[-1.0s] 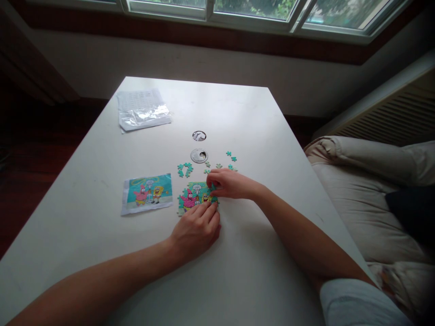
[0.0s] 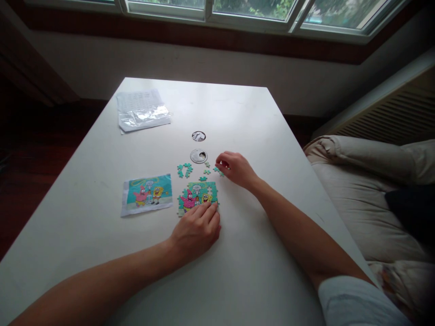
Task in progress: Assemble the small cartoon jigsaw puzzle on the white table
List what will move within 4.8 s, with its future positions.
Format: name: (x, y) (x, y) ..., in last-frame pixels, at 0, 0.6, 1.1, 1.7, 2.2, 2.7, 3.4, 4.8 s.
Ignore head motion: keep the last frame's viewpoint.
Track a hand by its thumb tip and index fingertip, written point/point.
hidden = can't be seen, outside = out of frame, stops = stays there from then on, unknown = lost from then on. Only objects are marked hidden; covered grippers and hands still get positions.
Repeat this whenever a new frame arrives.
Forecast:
teal jigsaw piece: (227, 155) (225, 157) (219, 163) stops
teal jigsaw piece: (233, 159) (233, 159) (233, 159) (229, 165) (229, 166) (229, 165) (224, 164) (224, 163)
right hand: (218, 164)/(218, 167) (229, 157)/(226, 157) (239, 151)/(235, 151) (231, 157)/(229, 158) (236, 168)/(236, 167) (236, 171)/(233, 170) (233, 164)/(228, 163) (229, 163)/(227, 163)

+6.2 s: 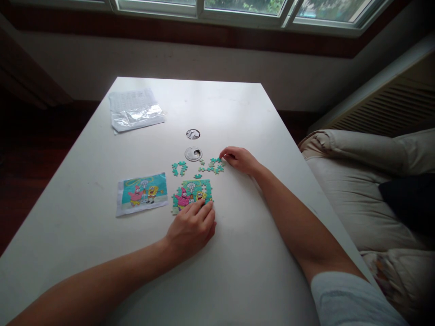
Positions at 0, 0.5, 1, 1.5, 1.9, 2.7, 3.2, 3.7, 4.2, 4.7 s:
teal jigsaw piece: (210, 168) (210, 168) (210, 168) (210, 168) (210, 168) (210, 168) (209, 169) (206, 172) (203, 172) (202, 174)
right hand: (226, 158)/(220, 160) (225, 159)/(221, 160) (224, 159)/(221, 160) (224, 160)/(221, 160) (224, 160)/(221, 160) (221, 158)/(219, 159) (213, 170)/(212, 169) (213, 169)/(209, 170) (206, 176)/(205, 173) (215, 160)/(214, 162)

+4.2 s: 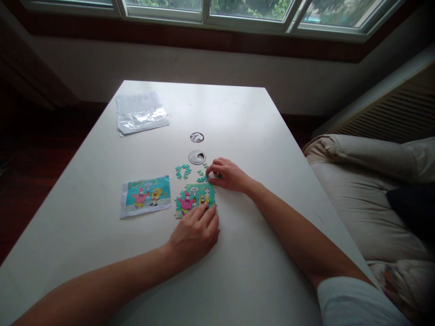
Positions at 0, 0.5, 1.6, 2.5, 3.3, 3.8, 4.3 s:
left hand: (217, 229)/(219, 217) (217, 229)/(218, 218) (218, 232)/(220, 220) (229, 264)/(220, 261) stops
right hand: (210, 180)/(208, 176) (219, 164)/(218, 166) (222, 160)/(221, 163) stops

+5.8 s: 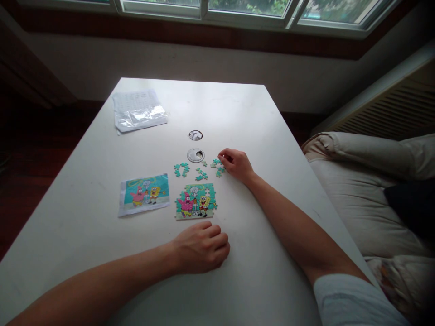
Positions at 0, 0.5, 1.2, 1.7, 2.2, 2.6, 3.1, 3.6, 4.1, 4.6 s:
cartoon reference picture sheet: (144, 195) (144, 195) (144, 195) (144, 195) (144, 195) (143, 188) (142, 181) (140, 187) (142, 184) (138, 182)
left hand: (225, 254)/(220, 250) (225, 255)/(221, 250) (225, 255)/(221, 249) (222, 250)/(221, 244) (171, 183)/(166, 165) unknown
right hand: (221, 158)/(219, 159) (221, 158)/(219, 159) (221, 157)/(220, 158) (226, 153)/(224, 155) (224, 154)/(222, 156) (221, 160)/(219, 159) (219, 169)/(215, 160) (220, 173)/(216, 164) (231, 162)/(225, 158) (230, 163)/(227, 161)

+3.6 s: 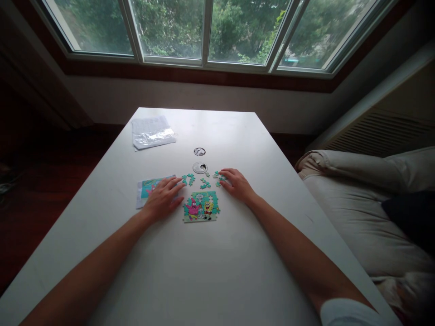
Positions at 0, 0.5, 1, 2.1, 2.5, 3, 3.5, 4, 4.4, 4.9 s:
partly assembled cartoon jigsaw puzzle: (201, 207) (201, 207) (201, 207) (195, 194) stops
left hand: (182, 197)/(187, 186) (182, 197)/(187, 187) (185, 198)/(190, 188) (188, 219)/(198, 203) (189, 218)/(199, 204) (191, 222)/(201, 213) (192, 224)/(201, 209) (192, 223)/(201, 209) (193, 226)/(201, 223) (199, 242)/(210, 227)
right hand: (222, 182)/(218, 174) (231, 173)/(225, 170) (230, 174)/(227, 172) (229, 171)/(225, 171) (230, 170)/(226, 170) (228, 177)/(229, 174) (226, 176)/(227, 174) (227, 171)/(229, 171) (227, 170)/(228, 171) (229, 167)/(232, 167)

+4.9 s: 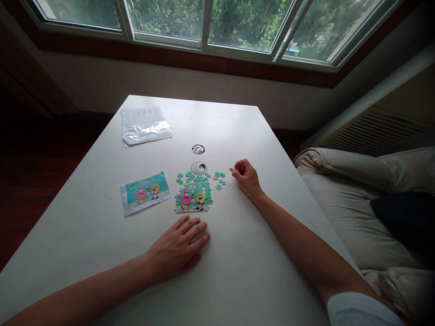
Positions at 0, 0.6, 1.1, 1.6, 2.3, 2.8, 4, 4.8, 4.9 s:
pale green jigsaw piece: (232, 169) (213, 202) (209, 206) (215, 202) (213, 206) (214, 202) (213, 210) (203, 240) (202, 239)
left hand: (199, 256)/(210, 239) (195, 241)/(205, 223) (194, 241)/(205, 223) (194, 241)/(205, 223) (194, 241)/(205, 223) (193, 241)/(205, 222) (192, 233)/(193, 233) (195, 244)/(200, 242) (196, 245)/(202, 243)
right hand: (232, 169)/(234, 168) (217, 200)/(211, 199) (214, 205)/(206, 206) (217, 205)/(217, 204) (217, 210)/(215, 212) (218, 207)/(217, 208) (218, 211)/(213, 205) (206, 239)/(204, 240) (206, 240)/(203, 242)

